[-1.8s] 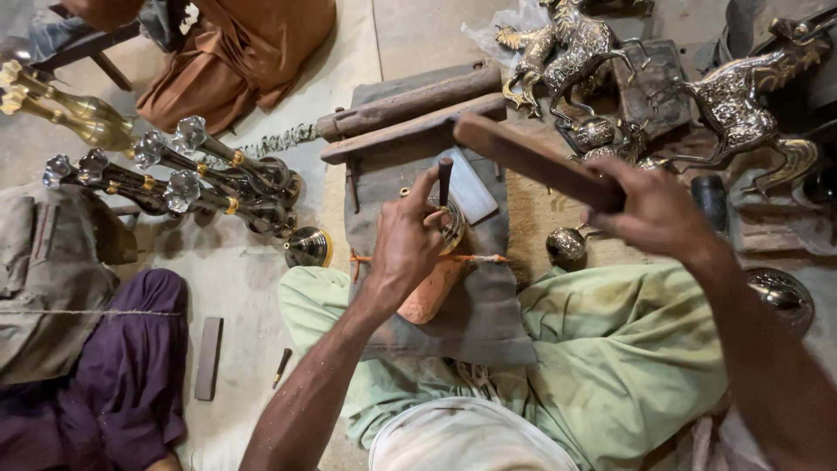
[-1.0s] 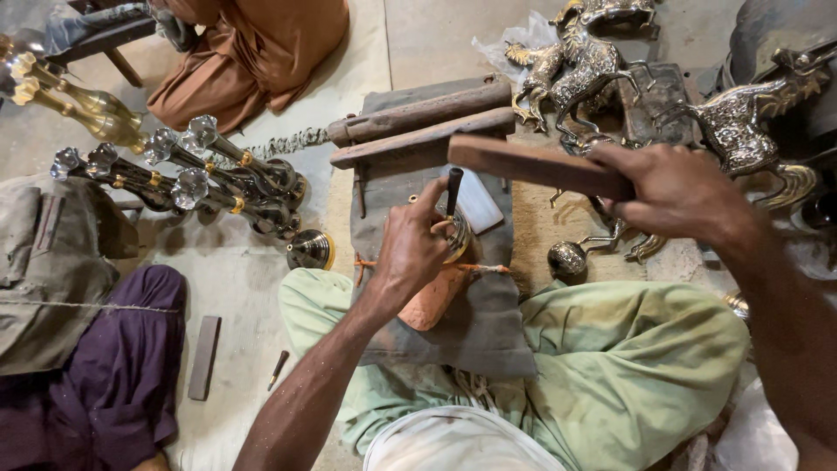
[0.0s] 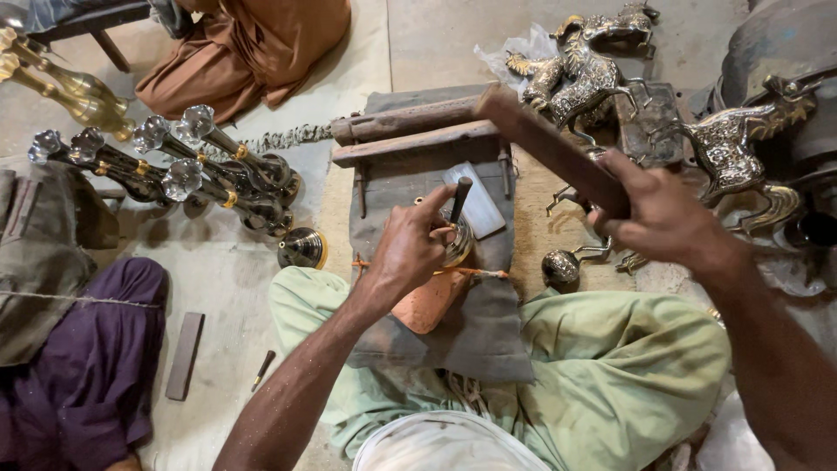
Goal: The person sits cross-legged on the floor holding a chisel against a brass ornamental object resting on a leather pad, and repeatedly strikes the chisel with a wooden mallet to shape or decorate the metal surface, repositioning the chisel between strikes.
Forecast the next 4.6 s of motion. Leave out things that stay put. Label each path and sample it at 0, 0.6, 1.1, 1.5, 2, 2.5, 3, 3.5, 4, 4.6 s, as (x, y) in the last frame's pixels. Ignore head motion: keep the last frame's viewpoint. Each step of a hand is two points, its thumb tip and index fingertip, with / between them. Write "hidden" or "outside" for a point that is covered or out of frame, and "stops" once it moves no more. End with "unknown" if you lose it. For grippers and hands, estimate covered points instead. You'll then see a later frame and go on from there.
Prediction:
dark metal chisel: (459, 201) (465, 206) (475, 206) (472, 210) (472, 215) (476, 218) (482, 222) (486, 229) (491, 233) (490, 238)
wooden stick mallet: (556, 154) (565, 161) (563, 192) (562, 198) (589, 178) (582, 211) (598, 224) (628, 218) (607, 247) (635, 259)
left hand: (447, 231)/(459, 186) (456, 234)/(468, 190) (464, 236)/(472, 195) (462, 238)/(473, 200) (456, 240)/(475, 199) (451, 242)/(478, 202) (459, 249)/(486, 207) (461, 251)/(488, 215) (462, 256)/(488, 225) (464, 266)/(491, 230)
right hand: (607, 222)/(594, 189) (602, 231)/(602, 190) (619, 237)/(612, 194) (618, 241)/(613, 198) (609, 241)/(618, 204) (616, 263)/(617, 211) (607, 262)/(624, 221) (615, 273)/(630, 222) (635, 288)/(654, 239) (658, 300)/(671, 263)

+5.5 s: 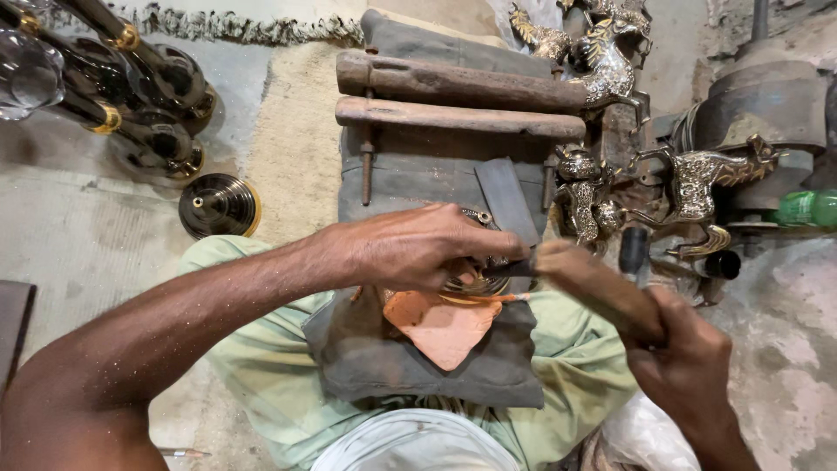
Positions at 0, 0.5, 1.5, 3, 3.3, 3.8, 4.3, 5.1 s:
dark metal chisel: (511, 268) (514, 270) (513, 279) (523, 296) (519, 293) (517, 288) (515, 281) (517, 269)
wooden stick mallet: (602, 290) (669, 288) (763, 313) outside (688, 361) (809, 376) (688, 337) (790, 347)
left hand: (473, 290)/(513, 258) (471, 286)/(522, 261) (474, 286)/(541, 281) (479, 297)/(551, 291) (478, 292)/(549, 291) (475, 287)/(544, 283) (472, 289)/(545, 278) (475, 287)/(544, 266)
right hand: (617, 321)/(638, 314) (626, 325)/(652, 306) (648, 333)/(670, 322) (697, 385)/(723, 376) (694, 370)/(712, 353) (708, 370)/(738, 340) (717, 368)/(770, 323) (713, 356)/(762, 304)

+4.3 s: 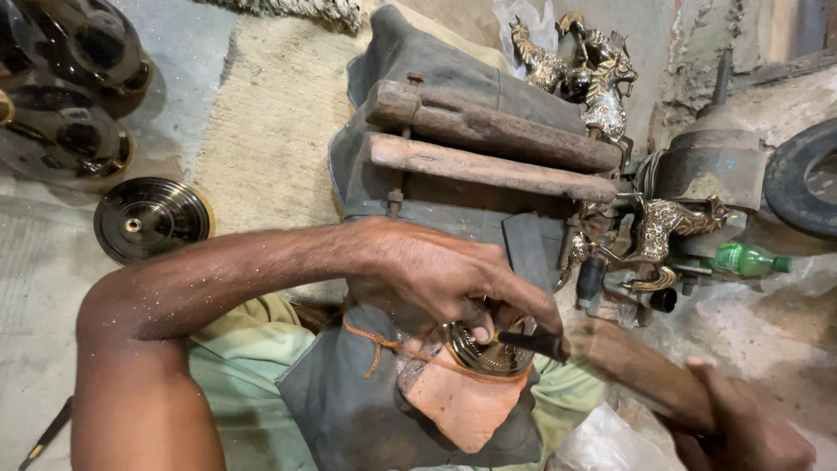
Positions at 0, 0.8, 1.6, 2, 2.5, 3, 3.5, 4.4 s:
dark metal chisel: (531, 343) (530, 327) (527, 311) (526, 306) (450, 179) (474, 272) (412, 220) (458, 259)
wooden stick mallet: (647, 373) (733, 391) (783, 353) (717, 339) (604, 310) (510, 292) (508, 269) (553, 246)
conical brass ornament: (488, 343) (488, 343) (488, 343) (488, 343) (488, 343) (532, 341) (549, 359) (549, 359)
left hand: (482, 345)/(563, 343) (483, 341)/(559, 329) (483, 329)/(553, 312) (484, 324)/(552, 300) (448, 234)/(467, 159) (465, 311)/(481, 250) (421, 264)/(416, 207) (432, 284)/(468, 242)
right hand: (669, 401)/(716, 367) (669, 392)/(713, 351) (672, 383)/(713, 337) (675, 380)/(715, 331) (579, 374)/(604, 341) (496, 353)/(510, 316) (497, 337)/(510, 293) (571, 309)/(591, 253)

